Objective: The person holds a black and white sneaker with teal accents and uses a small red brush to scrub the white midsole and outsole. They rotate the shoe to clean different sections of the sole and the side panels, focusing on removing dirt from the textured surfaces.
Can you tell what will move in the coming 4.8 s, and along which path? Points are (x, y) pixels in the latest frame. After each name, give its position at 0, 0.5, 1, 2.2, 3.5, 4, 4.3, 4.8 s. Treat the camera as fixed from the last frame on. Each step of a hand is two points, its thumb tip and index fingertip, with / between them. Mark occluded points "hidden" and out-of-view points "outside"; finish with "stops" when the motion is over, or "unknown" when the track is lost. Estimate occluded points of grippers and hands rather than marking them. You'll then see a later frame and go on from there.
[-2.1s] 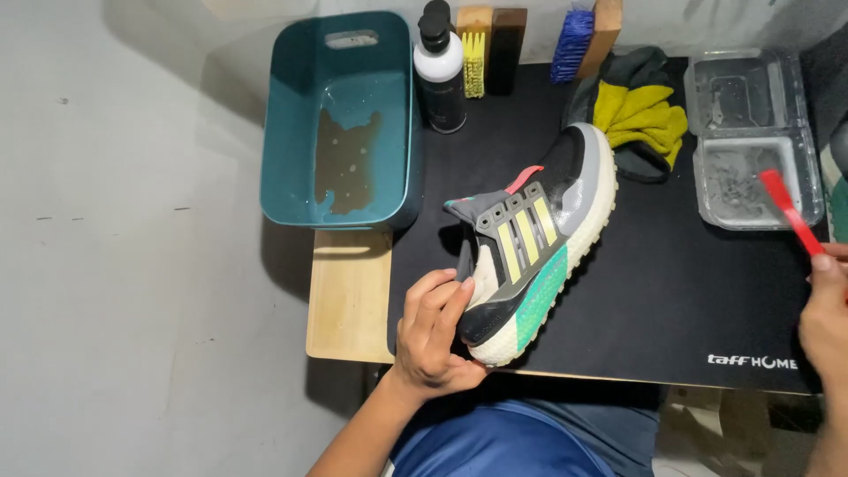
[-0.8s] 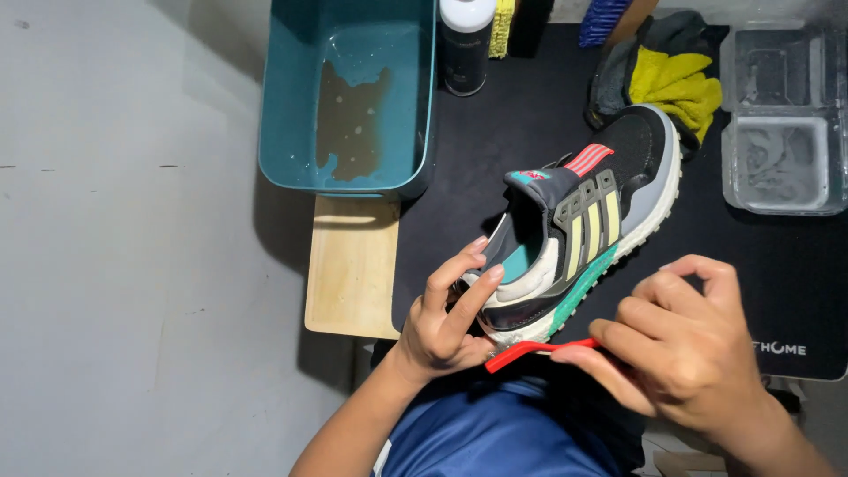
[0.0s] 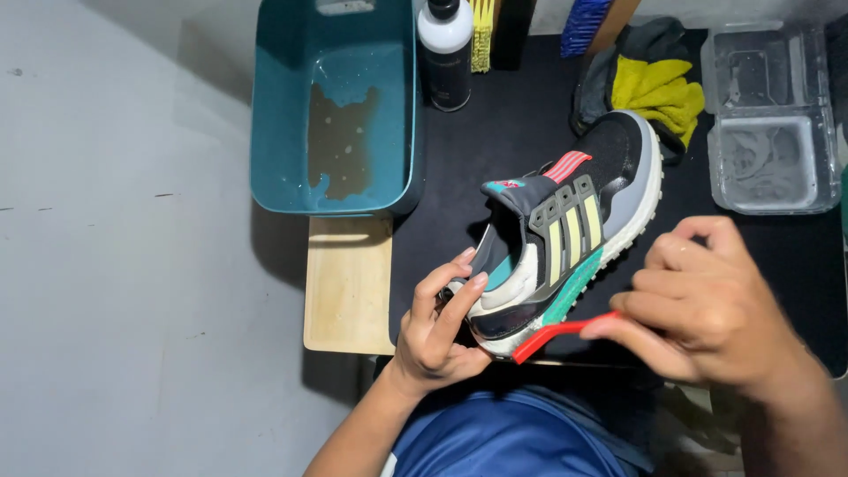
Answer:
small red brush: (578, 326) (621, 287) (571, 341) (612, 310) (581, 333) (617, 295) (584, 339) (642, 272)
left hand: (480, 312)/(478, 278) (484, 312)/(481, 278) (492, 312)/(484, 277) (498, 314)/(485, 275) (494, 314)/(487, 272) (495, 318)/(487, 274) (494, 315)/(486, 272) (503, 318)/(483, 270)
right hand: (583, 326)/(627, 317) (625, 295)/(669, 291) (590, 337)/(639, 326) (616, 320)/(665, 315) (599, 331)/(665, 332) (623, 307)/(666, 312) (593, 343)/(649, 338) (643, 290)/(679, 293)

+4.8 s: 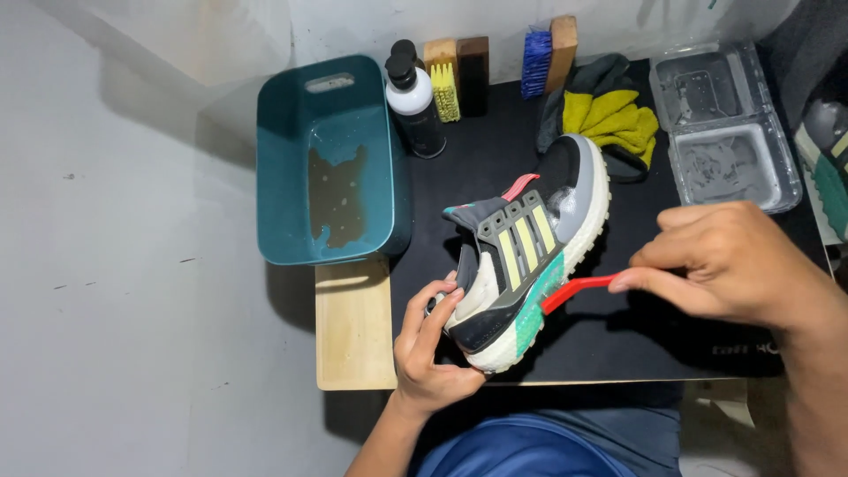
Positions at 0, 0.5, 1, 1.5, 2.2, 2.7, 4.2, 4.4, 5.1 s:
black and white sneaker with teal accents: (525, 252) (528, 254) (521, 272) (602, 287) (573, 258) (562, 252) (566, 253) (568, 251) (581, 253)
small red brush: (604, 281) (548, 346) (611, 316) (707, 368) (701, 343) (674, 353) (650, 358) (684, 332) (684, 319)
left hand: (484, 337)/(457, 293) (485, 335)/(459, 295) (510, 362)/(455, 299) (609, 388)/(558, 265) (612, 350)/(575, 228) (601, 333)/(560, 214) (609, 342)/(560, 211) (607, 339)/(559, 209) (613, 343)/(586, 222)
right hand: (606, 297)/(642, 297) (564, 350)/(620, 342) (629, 324)/(622, 316) (679, 352)/(785, 394) (676, 336)/(781, 381) (650, 340)/(747, 370) (637, 343)/(748, 391) (659, 325)/(751, 358) (659, 319)/(754, 344)

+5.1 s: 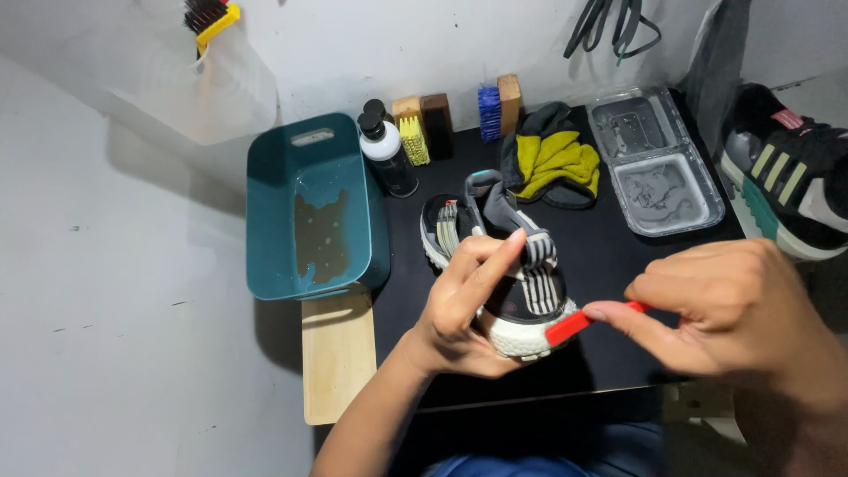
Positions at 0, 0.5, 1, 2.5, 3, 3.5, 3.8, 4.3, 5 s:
black and white sneaker with teal accents: (514, 262) (513, 261) (513, 261) (518, 261) (524, 266) (522, 262) (523, 263) (527, 261) (486, 256)
small red brush: (606, 313) (588, 339) (613, 316) (602, 344) (592, 356) (627, 321) (629, 309) (590, 342) (602, 338)
left hand: (550, 338)/(513, 236) (561, 340)/(523, 242) (554, 336)/(509, 232) (557, 333)/(514, 235) (556, 341)/(526, 241) (562, 334)/(528, 238) (561, 331)/(535, 243) (572, 342)/(545, 247) (516, 333)/(453, 229)
right hand: (585, 314)/(662, 329) (576, 332)/(662, 345) (598, 319)/(658, 331) (583, 342)/(663, 366) (580, 348)/(658, 368) (606, 324)/(670, 341) (610, 315)/(682, 333) (583, 334)/(657, 352) (614, 332)/(610, 352)

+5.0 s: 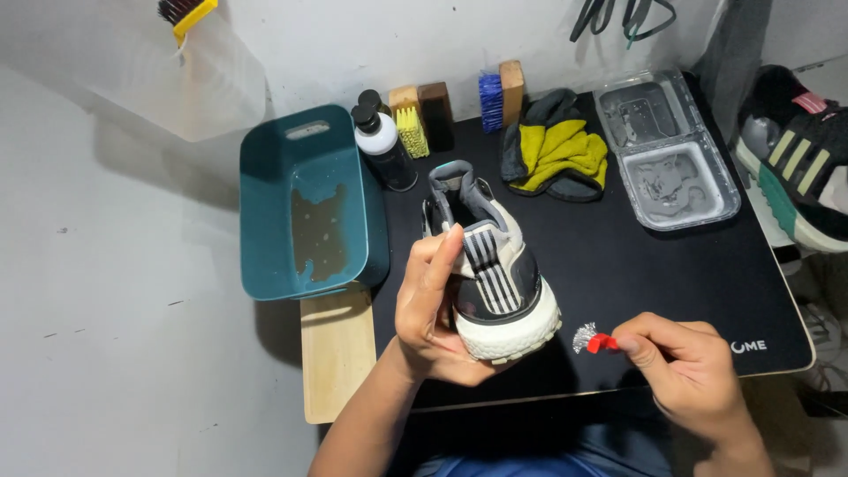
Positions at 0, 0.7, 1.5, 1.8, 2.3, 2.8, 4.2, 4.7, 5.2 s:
black and white sneaker with teal accents: (486, 262) (449, 299) (465, 316) (457, 314) (445, 274) (455, 216) (437, 258) (451, 315) (477, 291)
small red brush: (610, 343) (593, 353) (582, 354) (581, 356) (575, 354) (575, 355) (586, 357) (614, 348) (635, 319)
left hand: (518, 343)/(451, 233) (482, 374)/(396, 322) (454, 428)/(462, 380) (391, 381)/(431, 350) (377, 333)/(421, 295) (399, 261)/(449, 218) (328, 285)/(391, 249) (362, 341)/(412, 317) (377, 347)/(426, 272)
right hand: (623, 337)/(618, 357) (603, 346)/(594, 364) (594, 347)/(590, 365) (597, 349)/(592, 368) (593, 350)/(589, 369) (591, 348)/(589, 367) (599, 351)/(594, 372) (627, 345)/(609, 362) (646, 322)/(627, 325)

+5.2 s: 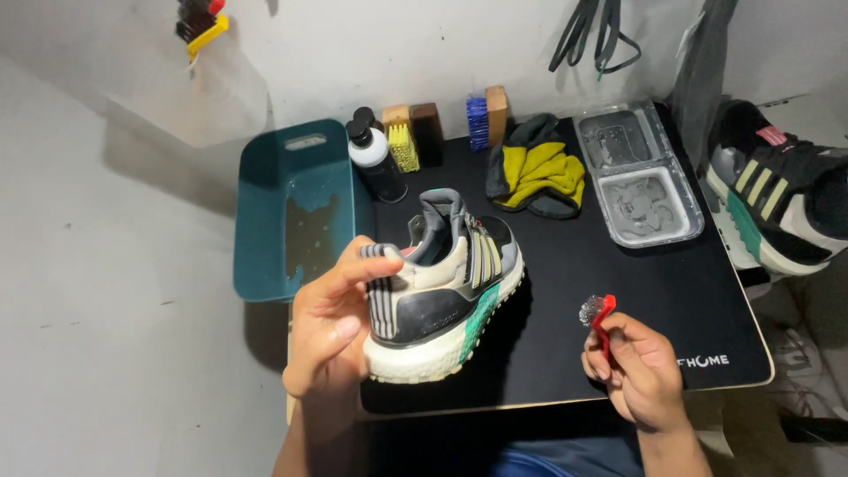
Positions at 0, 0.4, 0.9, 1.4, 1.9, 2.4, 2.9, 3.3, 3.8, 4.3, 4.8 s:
black and white sneaker with teal accents: (443, 285) (454, 224) (449, 231) (457, 249) (435, 256) (451, 264) (462, 265) (473, 257) (481, 264) stops
small red brush: (603, 327) (667, 266) (666, 222) (669, 231) (677, 235) (675, 233) (656, 265) (582, 325) (554, 315) stops
left hand: (351, 331)/(398, 267) (412, 308)/(426, 249) (453, 322)/(443, 251) (490, 339)/(461, 252) (434, 349)/(385, 226) (444, 364)/(416, 239) (470, 368)/(439, 262) (489, 338)/(482, 276) (497, 343)/(495, 285) (493, 338)/(491, 277) (495, 339)/(500, 282)
right hand: (613, 330)/(596, 332) (664, 299)/(654, 277) (699, 239)/(686, 219) (697, 254)/(687, 229) (700, 260)/(690, 235) (703, 262)/(693, 235) (667, 276)/(660, 256) (586, 317)/(589, 327) (527, 317)/(548, 321) (528, 315)/(552, 316) (532, 311)/(550, 319)

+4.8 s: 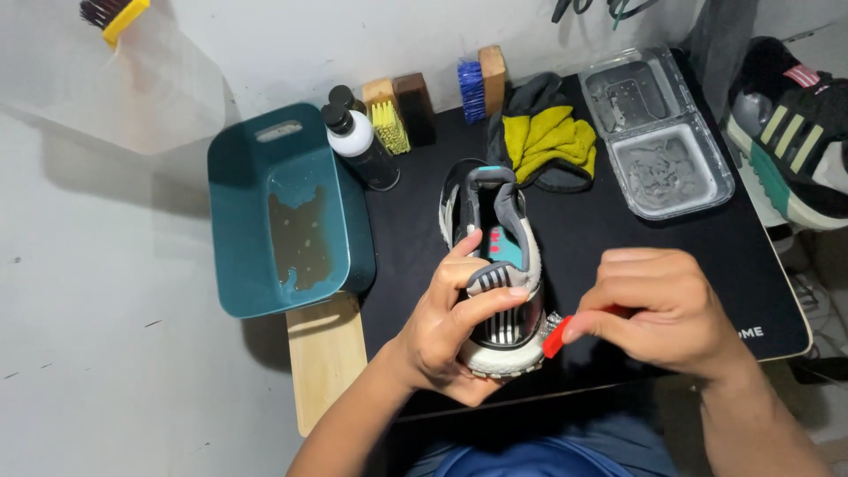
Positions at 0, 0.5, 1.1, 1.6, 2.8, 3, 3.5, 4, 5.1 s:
small red brush: (583, 318) (576, 332) (578, 339) (590, 322) (585, 315) (578, 303) (580, 307) (577, 323) (575, 294)
left hand: (515, 356)/(518, 294) (525, 356)/(519, 292) (526, 360)/(521, 291) (533, 359)/(526, 294) (527, 370)/(481, 275) (525, 375)/(477, 277) (511, 386)/(458, 272) (509, 390)/(455, 275) (487, 387)/(432, 263)
right hand: (556, 321)/(576, 328) (550, 342)/(573, 338) (557, 340)/(578, 344) (559, 338)/(588, 335) (559, 318)/(579, 323) (554, 311)/(571, 316) (555, 314)/(574, 318) (554, 327)/(569, 331) (560, 294)/(570, 297)

